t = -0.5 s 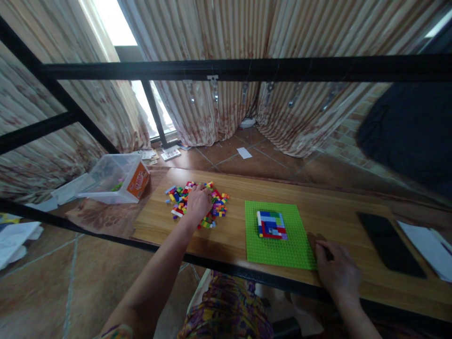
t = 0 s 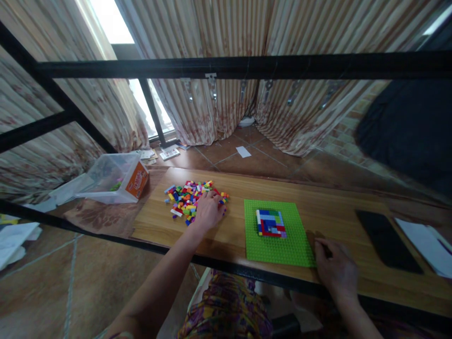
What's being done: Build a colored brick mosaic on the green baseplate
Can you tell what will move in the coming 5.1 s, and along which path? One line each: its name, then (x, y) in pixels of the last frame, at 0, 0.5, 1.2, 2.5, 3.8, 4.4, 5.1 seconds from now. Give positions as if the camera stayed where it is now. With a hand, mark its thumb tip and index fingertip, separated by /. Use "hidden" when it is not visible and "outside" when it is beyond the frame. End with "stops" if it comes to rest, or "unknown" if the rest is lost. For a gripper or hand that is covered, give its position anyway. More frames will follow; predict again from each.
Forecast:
left hand: (223, 207)/(223, 202) (211, 216)/(217, 214) (227, 198)/(229, 195) (275, 224)/(275, 228) (272, 223)/(275, 228) (272, 223)/(274, 224) (270, 223)/(272, 223)

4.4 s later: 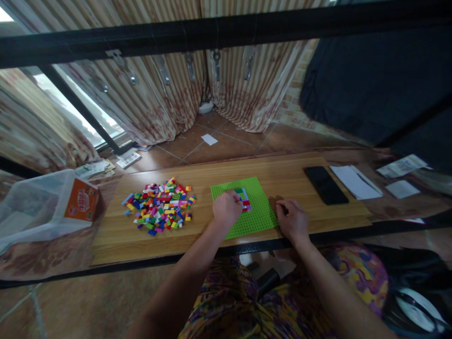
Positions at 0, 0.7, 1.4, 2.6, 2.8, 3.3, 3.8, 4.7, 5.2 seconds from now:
dark blue brick: hidden hidden hidden hidden hidden (228, 204) (229, 200) (231, 194) (231, 194)
left hand: (238, 203)/(240, 202) (237, 202)/(239, 203) (238, 202)/(240, 203) (189, 206)/(189, 203) (192, 206)/(193, 204) (227, 209)/(234, 209) (239, 203)/(240, 203) (240, 204)/(241, 207) (235, 213)/(243, 207)

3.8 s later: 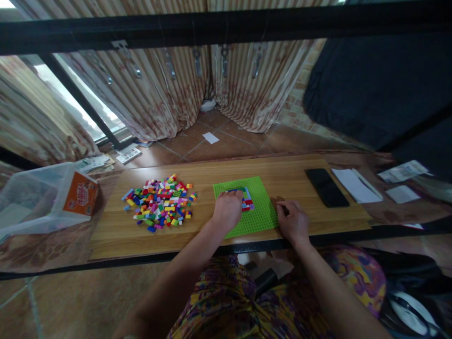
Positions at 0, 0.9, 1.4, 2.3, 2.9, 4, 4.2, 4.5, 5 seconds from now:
left hand: (239, 202)/(240, 202) (241, 203)/(241, 206) (235, 212)/(243, 206) (236, 212)/(243, 206) (199, 221)/(205, 211) (178, 226)/(176, 221) (176, 227)/(177, 220) (160, 228)/(163, 222) (140, 221)/(140, 212)

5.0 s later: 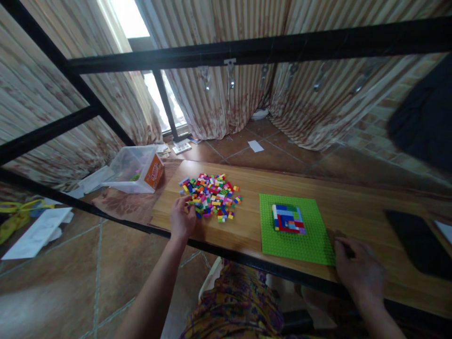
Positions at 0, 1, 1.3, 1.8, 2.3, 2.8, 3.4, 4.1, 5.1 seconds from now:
lime green brick: hidden hidden (243, 200) (282, 218) (285, 219) (286, 220) hidden hidden (291, 224)
left hand: (192, 205)/(192, 197) (227, 189)/(225, 193) (247, 194)/(246, 197) (281, 223)/(288, 216) (282, 219)/(289, 219) (285, 226)/(289, 221) (286, 219)/(284, 223) (287, 223)/(282, 224) (283, 216)/(278, 213)

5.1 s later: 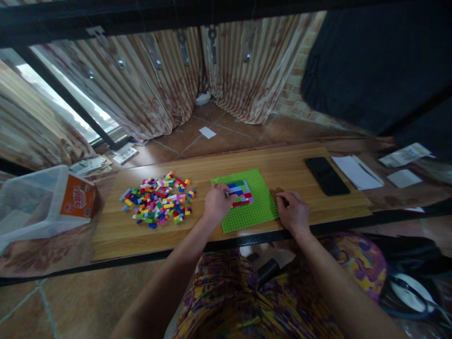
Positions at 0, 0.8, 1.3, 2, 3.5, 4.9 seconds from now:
left hand: (234, 196)/(230, 194) (237, 199)/(235, 199) (199, 215)/(204, 217) (174, 227)/(176, 222) (172, 201)/(177, 200) (182, 210)/(187, 205)

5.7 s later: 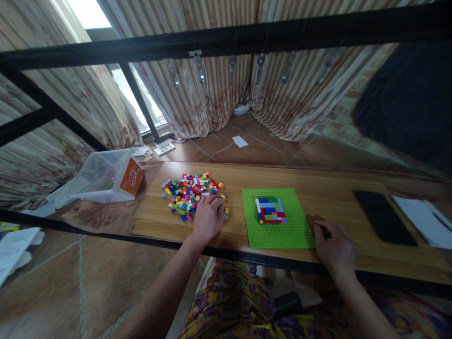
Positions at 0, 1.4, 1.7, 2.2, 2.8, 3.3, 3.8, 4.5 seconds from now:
left hand: (221, 207)/(225, 203) (257, 206)/(264, 207) (263, 207)/(267, 208) (262, 208)/(267, 204) (263, 207)/(268, 204) (265, 211)/(273, 206) (270, 211)/(274, 212) (265, 211)/(272, 211)

